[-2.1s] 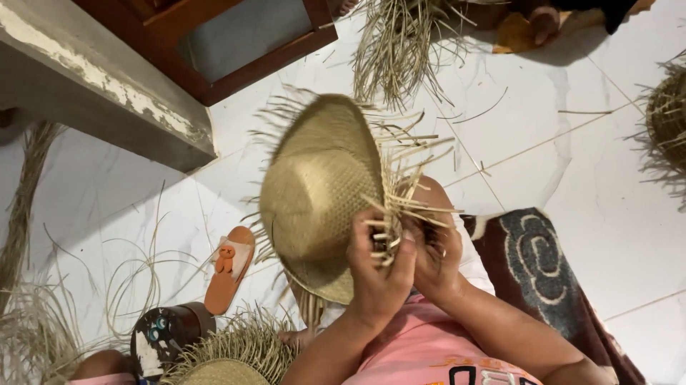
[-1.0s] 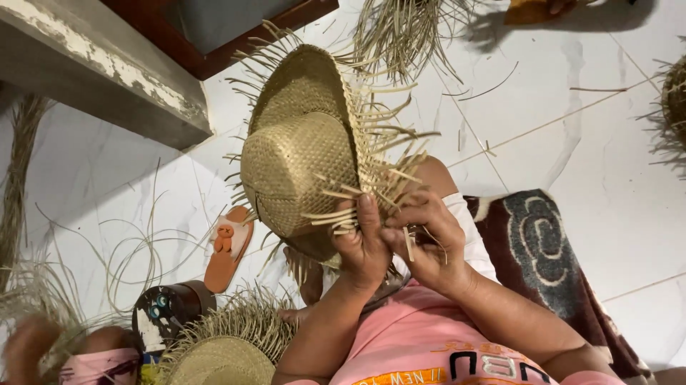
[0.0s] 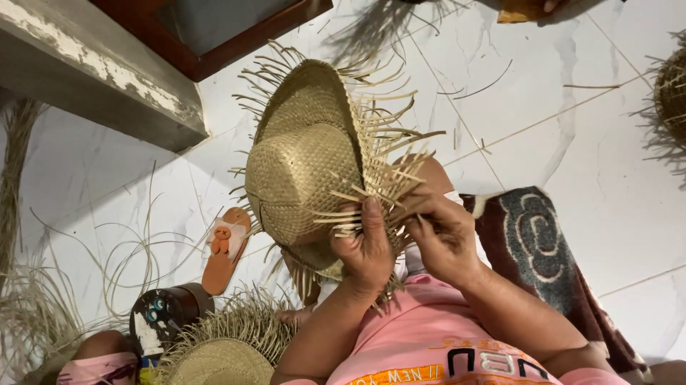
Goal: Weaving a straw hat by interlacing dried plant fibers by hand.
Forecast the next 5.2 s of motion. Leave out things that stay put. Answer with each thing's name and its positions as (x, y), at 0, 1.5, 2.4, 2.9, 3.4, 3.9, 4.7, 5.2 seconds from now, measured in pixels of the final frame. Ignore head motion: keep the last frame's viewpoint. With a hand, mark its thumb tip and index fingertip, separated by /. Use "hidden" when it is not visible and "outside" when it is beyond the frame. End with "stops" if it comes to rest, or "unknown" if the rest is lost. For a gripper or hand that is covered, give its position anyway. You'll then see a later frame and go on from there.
woven straw hat with fringed brim: (313, 171) (313, 179) (332, 182) (307, 159) (311, 158) (311, 167) stops
left hand: (373, 200)/(383, 210) (371, 206)/(385, 224) (382, 192)/(381, 196) (361, 194)/(375, 219) (378, 203)/(390, 214) (389, 210)/(395, 217) (377, 206)/(390, 217) (397, 214)/(396, 219)
right hand: (402, 215)/(397, 218) (395, 228)/(391, 219) (392, 210)/(391, 211) (396, 214)/(391, 213) (400, 210)/(399, 206) (417, 197)/(420, 196) (392, 222)/(390, 213) (416, 199)/(417, 202)

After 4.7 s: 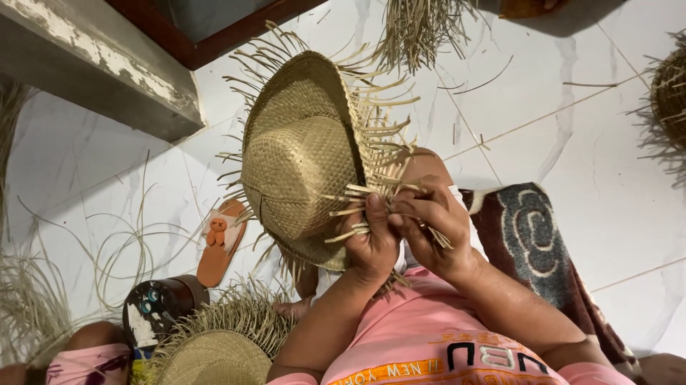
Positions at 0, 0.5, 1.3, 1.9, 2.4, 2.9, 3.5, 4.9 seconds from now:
woven straw hat with fringed brim: (309, 163) (312, 162) (313, 165) (313, 168) (312, 111) (309, 128) (325, 132) (319, 132)
left hand: (377, 200)/(390, 212) (397, 209)/(396, 214) (385, 212)/(394, 217) (397, 215)/(400, 217) (381, 209)/(375, 206) (361, 196)/(367, 193) (375, 203)/(381, 205) (375, 209)/(382, 206)
right hand: (392, 216)/(391, 208) (417, 194)/(418, 197) (404, 209)/(404, 202) (418, 194)/(418, 198) (408, 208)/(407, 210) (388, 214)/(382, 212) (395, 208)/(396, 204) (409, 200)/(401, 199)

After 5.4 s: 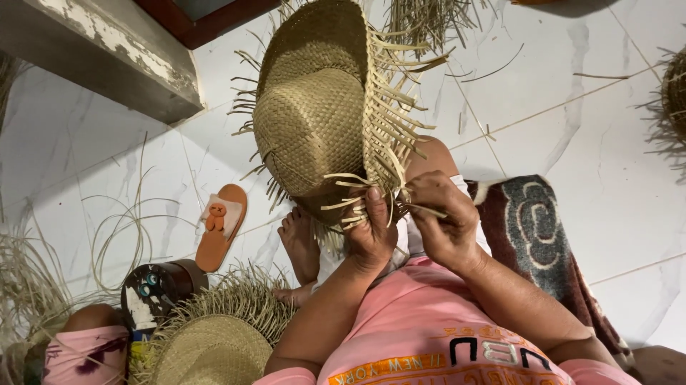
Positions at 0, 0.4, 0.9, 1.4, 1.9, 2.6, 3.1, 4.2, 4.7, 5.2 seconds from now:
woven straw hat with fringed brim: (324, 115) (326, 118) (324, 119) (326, 123) (327, 122) (364, 89) (400, 133) (422, 148) (407, 142) (426, 166)
left hand: (376, 192)/(385, 191) (380, 200)/(385, 194) (384, 202)/(389, 199) (385, 202)/(387, 195) (395, 200)/(400, 209) (384, 203)/(371, 195) (455, 232)/(441, 216) (405, 192)/(420, 202) (395, 210)/(407, 219) (353, 173)/(367, 169)
right hand: (409, 204)/(407, 199) (412, 203)/(408, 194) (422, 178)/(415, 179) (402, 208)/(406, 205) (410, 186)/(413, 176) (433, 197)/(425, 200) (467, 219)/(455, 221) (445, 213)/(440, 216) (432, 223)/(430, 235) (444, 205)/(440, 217)

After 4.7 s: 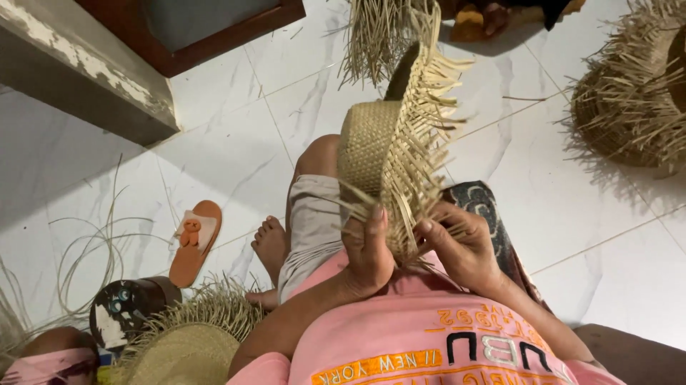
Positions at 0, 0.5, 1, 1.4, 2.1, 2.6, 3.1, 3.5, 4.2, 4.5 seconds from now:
woven straw hat with fringed brim: (394, 148) (411, 172) (408, 168) (400, 176) (396, 169) (392, 162) (390, 166) (393, 167) (391, 163) (384, 157)
left hand: (382, 215)/(393, 225) (338, 180)/(351, 177) (346, 174)/(344, 169) (307, 138)/(308, 134) (274, 175)/(271, 170) (286, 177)/(286, 176) (282, 249)/(278, 240) (279, 261)/(274, 261) (373, 283)/(336, 204) (390, 222)/(372, 206)
right hand: (420, 226)/(417, 239) (429, 210)/(425, 222) (418, 217)/(416, 227) (418, 216)/(415, 227) (417, 206)/(416, 214) (416, 202)/(418, 213) (414, 210)/(412, 218) (421, 217)/(416, 223) (406, 207)/(409, 219) (399, 212)/(401, 222)

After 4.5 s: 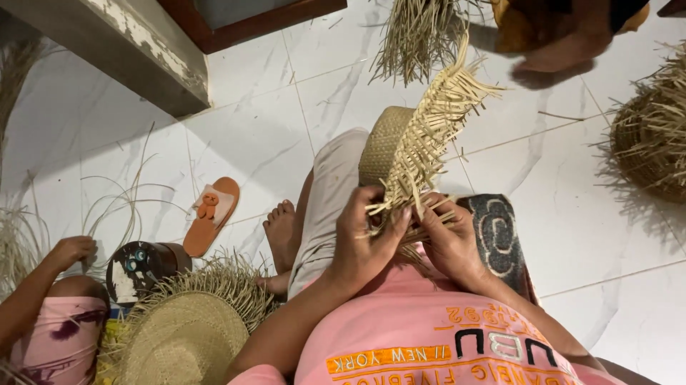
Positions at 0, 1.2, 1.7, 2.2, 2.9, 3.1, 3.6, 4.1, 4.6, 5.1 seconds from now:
left hand: (413, 213)/(396, 196) (307, 146)/(374, 138) (439, 229)/(404, 186) (391, 190)/(402, 190) (394, 191)/(403, 216) (399, 194)/(406, 217) (385, 194)/(393, 221) (392, 196)/(404, 214) (395, 201)/(406, 206) (382, 181)/(392, 208)
right hand: (420, 206)/(421, 217) (426, 206)/(424, 218) (423, 201)/(428, 219) (420, 214)/(412, 218) (414, 217)/(418, 215) (421, 214)/(422, 211) (421, 206)/(419, 200) (403, 225)/(405, 219) (414, 213)/(414, 215) (416, 213)/(410, 209)

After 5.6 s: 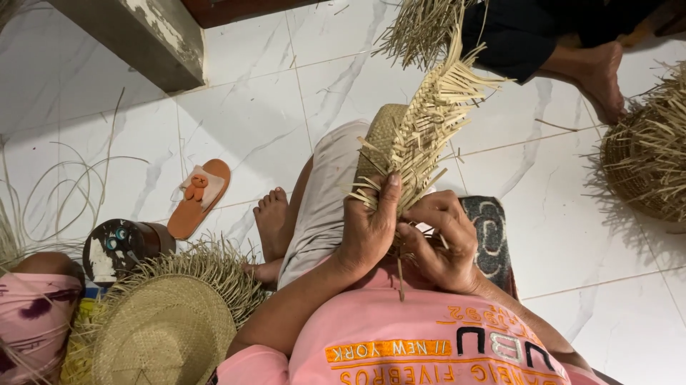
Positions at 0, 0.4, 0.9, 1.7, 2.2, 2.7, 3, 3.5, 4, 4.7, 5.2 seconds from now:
woven straw hat with fringed brim: (413, 142) (412, 144) (408, 147) (415, 142) (413, 144) (411, 144) (410, 144) (407, 151) (408, 149) (417, 138) (424, 135)
left hand: (393, 176)/(399, 210) (399, 186)/(404, 216) (400, 188)/(399, 223) (404, 197)/(409, 208) (405, 196)/(401, 220) (401, 195)/(409, 220) (406, 201)/(410, 225) (418, 205)/(408, 205) (390, 203)/(394, 208) (391, 184)/(391, 214) (401, 202)/(387, 207)
right hand: (404, 223)/(406, 215) (412, 215)/(412, 210) (428, 201)/(425, 199) (415, 216)/(418, 214) (429, 201)/(426, 199) (412, 215)/(414, 211) (417, 215)/(419, 211) (423, 212)/(421, 213) (412, 216)/(417, 213) (421, 214)/(417, 209) (415, 227)/(415, 220)

